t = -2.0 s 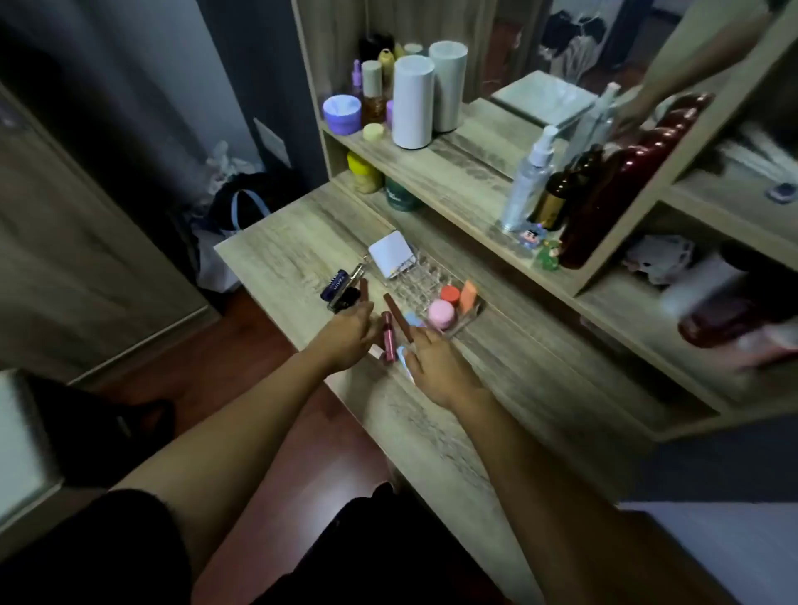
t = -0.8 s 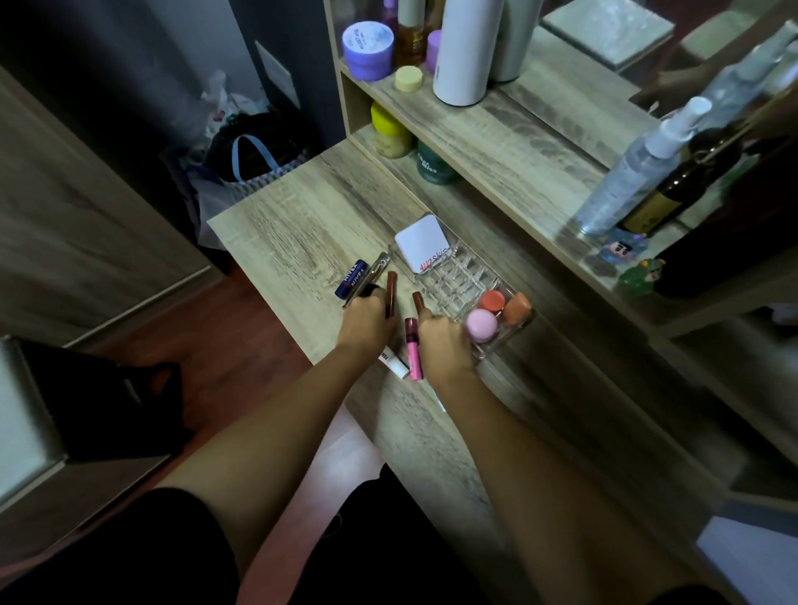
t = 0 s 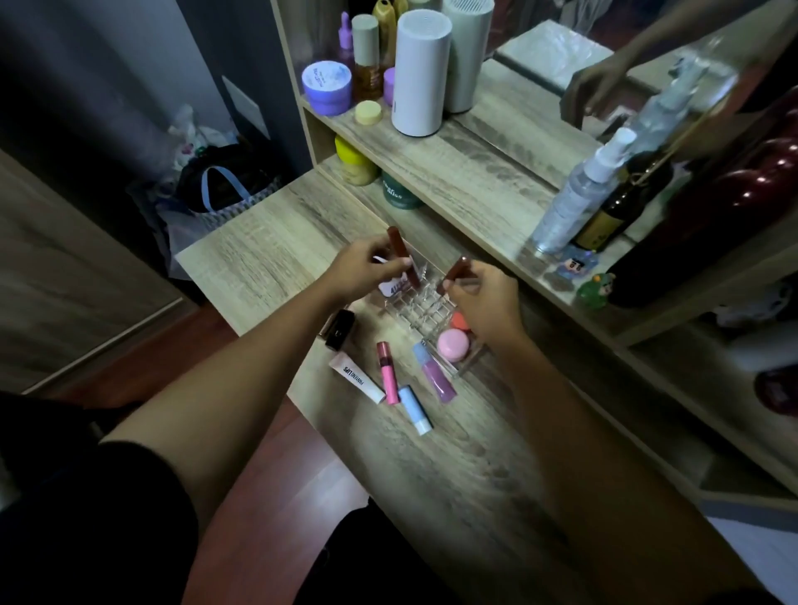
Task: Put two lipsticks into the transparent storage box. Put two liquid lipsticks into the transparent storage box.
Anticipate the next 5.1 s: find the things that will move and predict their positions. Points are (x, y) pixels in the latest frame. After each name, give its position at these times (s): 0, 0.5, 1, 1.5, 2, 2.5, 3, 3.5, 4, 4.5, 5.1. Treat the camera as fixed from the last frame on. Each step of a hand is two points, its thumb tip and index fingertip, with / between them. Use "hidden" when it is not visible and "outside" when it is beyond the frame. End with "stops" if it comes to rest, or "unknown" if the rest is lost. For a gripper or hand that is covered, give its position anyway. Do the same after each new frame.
brown slim lipstick: (403, 256) (423, 258) (426, 263) stops
silver-capped liquid lipstick: (339, 311) (339, 311) (339, 311) (339, 311) (339, 311) (356, 285) (345, 291) (396, 273) (410, 271) (413, 276) (416, 277)
purple liquid lipstick with blue cap: (434, 372) (434, 372) (434, 372) (434, 372) (434, 372) (412, 352) (424, 341) (472, 286) (468, 275) (458, 289) (455, 290)
left hand: (406, 263)/(407, 256) (418, 276)/(423, 260) (414, 280)/(424, 265) (391, 288)/(395, 270) (335, 304)/(333, 297) (362, 293)/(343, 292) (356, 264)/(344, 273) (389, 253)/(385, 249) (410, 266)/(408, 256) (414, 275)/(408, 262) (414, 279)/(414, 265)
right hand: (448, 286)/(449, 281) (444, 285)/(447, 279) (437, 290)/(444, 285) (440, 312)/(446, 307) (423, 368)/(423, 346) (433, 366)/(424, 345) (420, 352)/(428, 308) (467, 290)/(478, 271) (472, 282)/(474, 269) (466, 295)/(462, 280) (462, 294)/(458, 286)

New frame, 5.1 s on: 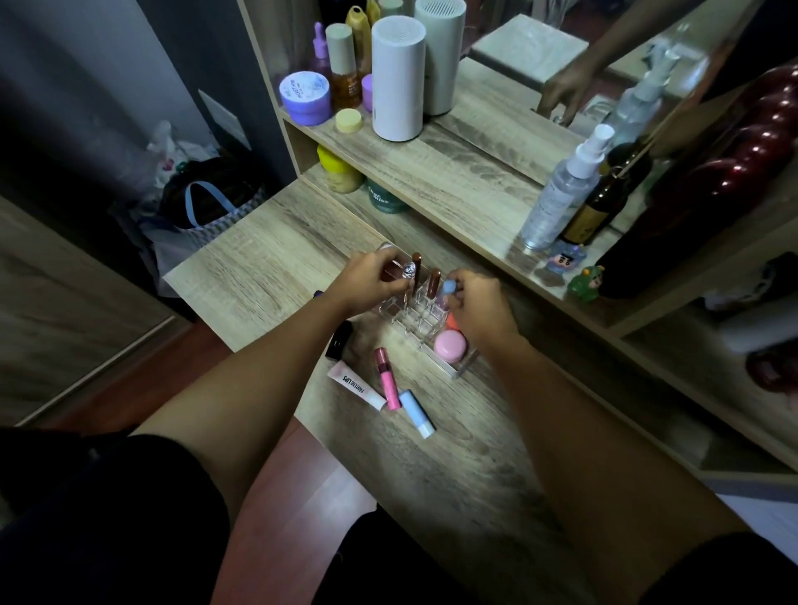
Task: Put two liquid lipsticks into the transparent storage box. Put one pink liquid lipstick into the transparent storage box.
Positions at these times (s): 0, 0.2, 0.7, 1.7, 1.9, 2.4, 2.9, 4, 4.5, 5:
navy Nivea lip balm: (318, 296) (318, 296) (334, 293) (362, 289) (399, 301) (414, 304) (421, 301) stops
light blue lip balm: (418, 413) (418, 413) (418, 413) (445, 323) (447, 315) (439, 313) (438, 313) stops
pink liquid lipstick: (388, 379) (388, 379) (388, 379) (388, 379) (388, 379) (388, 379) (388, 379) (388, 379) (387, 386) (326, 338)
left hand: (406, 284)/(405, 270) (407, 284)/(407, 268) (340, 287)/(338, 279) (375, 305)/(366, 280) (408, 306)/(402, 291) (409, 311)/(408, 291) (416, 304)/(417, 288) (388, 329)/(381, 327) (393, 353)/(373, 348) (311, 311)/(307, 315)
right hand: (455, 295)/(450, 287) (454, 295)/(452, 290) (427, 318)/(428, 308) (434, 335)/(446, 324) (438, 324)/(450, 311) (433, 324)/(441, 307) (432, 321)/(441, 304) (423, 348)/(428, 331) (413, 404)/(406, 376) (371, 332)/(371, 323)

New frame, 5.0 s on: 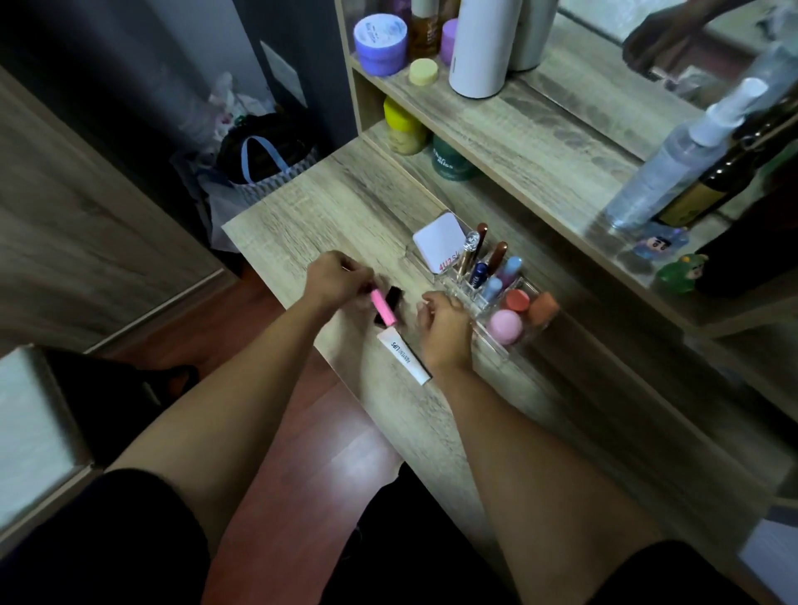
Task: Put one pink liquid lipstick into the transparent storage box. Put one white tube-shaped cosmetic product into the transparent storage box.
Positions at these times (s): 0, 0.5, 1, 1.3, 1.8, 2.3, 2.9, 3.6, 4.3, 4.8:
pink liquid lipstick: (380, 303) (357, 295) (437, 255) (447, 262) (448, 267) (454, 271) stops
black lipstick: (390, 303) (397, 300) (468, 281) (467, 284) (464, 284) (470, 289) stops
white cosmetic tube: (404, 355) (404, 355) (404, 355) (404, 355) (404, 355) (404, 355) (415, 376) (475, 299) (481, 305) (485, 303)
left hand: (364, 275)/(361, 277) (353, 268)/(350, 268) (430, 229)/(423, 223) (445, 250)/(442, 241) (447, 271)/(451, 256) (421, 277)/(421, 265) (415, 345)/(400, 347) (463, 286)/(462, 270) (483, 297)/(483, 289) (467, 280)/(473, 266)
right hand: (423, 303)/(424, 294) (391, 295)/(398, 284) (471, 285)/(481, 278) (461, 291)/(470, 280) (462, 289)/(474, 273) (455, 308)/(463, 293) (450, 390)/(455, 354) (449, 391)/(453, 352) (451, 389)/(455, 352) (450, 368)/(467, 357)

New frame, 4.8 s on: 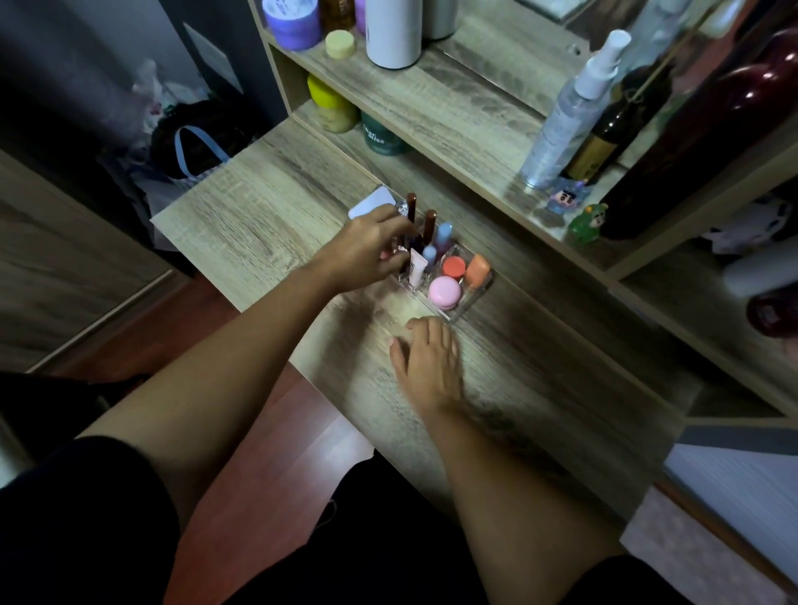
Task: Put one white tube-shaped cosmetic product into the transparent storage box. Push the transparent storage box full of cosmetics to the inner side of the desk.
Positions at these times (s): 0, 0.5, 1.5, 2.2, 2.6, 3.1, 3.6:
transparent storage box: (419, 254) (419, 254) (418, 261) (477, 322) (515, 347) (546, 347) (548, 348)
left hand: (398, 249)/(403, 235) (341, 229)/(326, 203) (339, 255)/(357, 228) (403, 319)/(419, 285) (437, 343)/(453, 306) (457, 345)/(478, 309) (464, 347)/(481, 305)
right hand: (394, 337)/(410, 325) (419, 314)/(487, 318) (439, 316)/(484, 297) (507, 389)/(554, 368) (550, 418)/(596, 397) (580, 417)/(621, 395) (590, 417)/(629, 399)

